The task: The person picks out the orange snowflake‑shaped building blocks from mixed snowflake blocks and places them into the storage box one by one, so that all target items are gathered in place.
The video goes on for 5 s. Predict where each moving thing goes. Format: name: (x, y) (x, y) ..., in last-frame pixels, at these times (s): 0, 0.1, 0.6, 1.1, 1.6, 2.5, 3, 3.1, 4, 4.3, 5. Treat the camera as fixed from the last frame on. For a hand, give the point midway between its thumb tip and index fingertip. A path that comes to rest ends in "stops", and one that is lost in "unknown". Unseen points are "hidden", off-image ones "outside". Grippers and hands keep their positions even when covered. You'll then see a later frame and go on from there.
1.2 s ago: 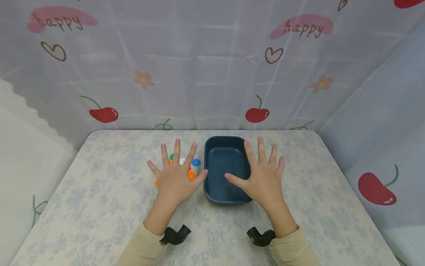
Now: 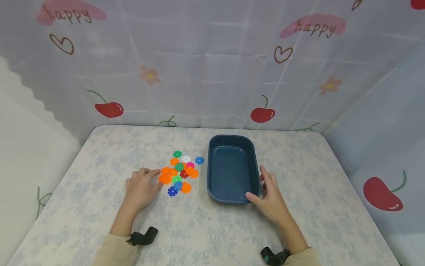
orange snowflake block: (163, 177) (163, 177) (165, 177) (165, 175) (165, 177) (165, 177) (170, 172) (173, 170) (221, 155) (238, 151) (247, 148)
left hand: (163, 177) (164, 178) (165, 178) (166, 177) (167, 178) (167, 177) (173, 173) (176, 171) (223, 157) (240, 153) (251, 149)
right hand: (256, 179) (254, 180) (253, 183) (253, 184) stops

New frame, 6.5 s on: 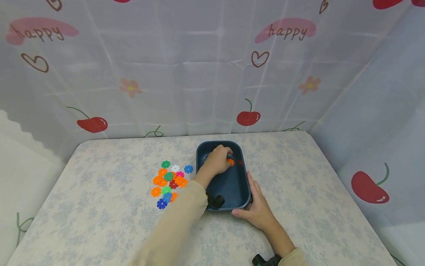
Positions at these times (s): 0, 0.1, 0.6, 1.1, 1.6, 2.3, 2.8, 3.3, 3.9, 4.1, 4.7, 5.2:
orange snowflake block: (155, 192) (155, 192) (155, 192) (155, 192) (154, 190) (155, 190) (156, 190) (171, 179) (208, 166) (217, 164) (230, 164) (230, 168)
left hand: (234, 158) (235, 157) (205, 159) (160, 183) (161, 187) (159, 191) (160, 190) (174, 181) (211, 168) (220, 166) (233, 166) (233, 169)

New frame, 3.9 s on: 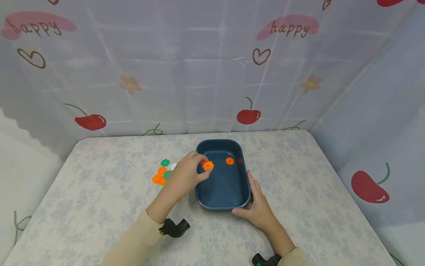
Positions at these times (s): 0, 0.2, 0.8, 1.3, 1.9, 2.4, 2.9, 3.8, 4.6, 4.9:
orange snowflake block: (208, 166) (217, 163) (230, 163) (230, 167) stops
left hand: (211, 167) (220, 165) (234, 165) (233, 168) (234, 168) (230, 162) (183, 162) (160, 179) stops

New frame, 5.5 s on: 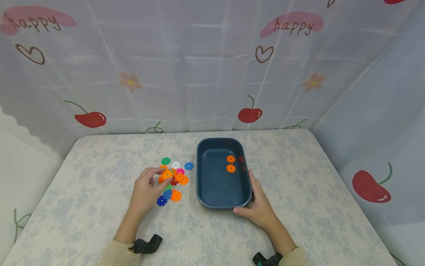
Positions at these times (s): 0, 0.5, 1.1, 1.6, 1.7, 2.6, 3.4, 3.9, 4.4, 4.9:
orange snowflake block: (167, 174) (196, 170) (224, 171) (231, 179) (233, 179) stops
left hand: (171, 176) (200, 171) (228, 173) (236, 180) (237, 181) (237, 175) (165, 176) (165, 180) stops

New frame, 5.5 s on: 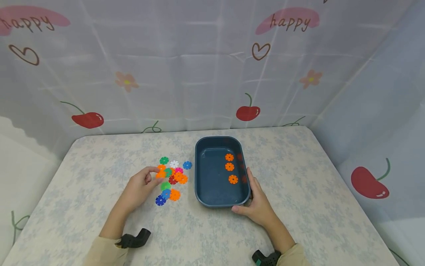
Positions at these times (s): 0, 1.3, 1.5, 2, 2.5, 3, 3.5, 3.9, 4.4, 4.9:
orange snowflake block: (161, 174) (230, 189) (230, 191) stops
orange snowflake block: (161, 168) (161, 168) (161, 168) (161, 168) (161, 168) (161, 168) (162, 169) (160, 171) (157, 172) (185, 171)
left hand: (165, 176) (235, 191) (234, 193) (234, 194) (220, 183) (163, 169) (164, 169) (163, 171) (161, 173) (188, 173)

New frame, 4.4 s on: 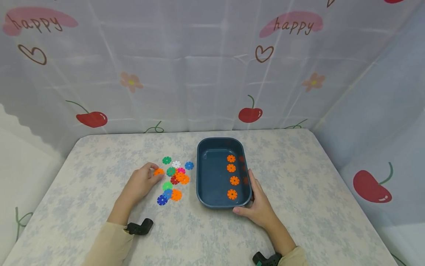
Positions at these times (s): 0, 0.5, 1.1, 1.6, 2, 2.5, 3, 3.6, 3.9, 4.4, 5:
orange snowflake block: (159, 172) (187, 171) (219, 185) (222, 195) (220, 196) stops
orange snowflake block: (177, 195) (177, 195) (177, 195) (177, 195) (177, 195) (177, 195) (177, 195) (178, 191) (186, 180) (217, 178) (223, 179)
left hand: (163, 173) (190, 173) (223, 188) (225, 197) (226, 195) (189, 177) (179, 197) (180, 192) (188, 183) (218, 179) (227, 180)

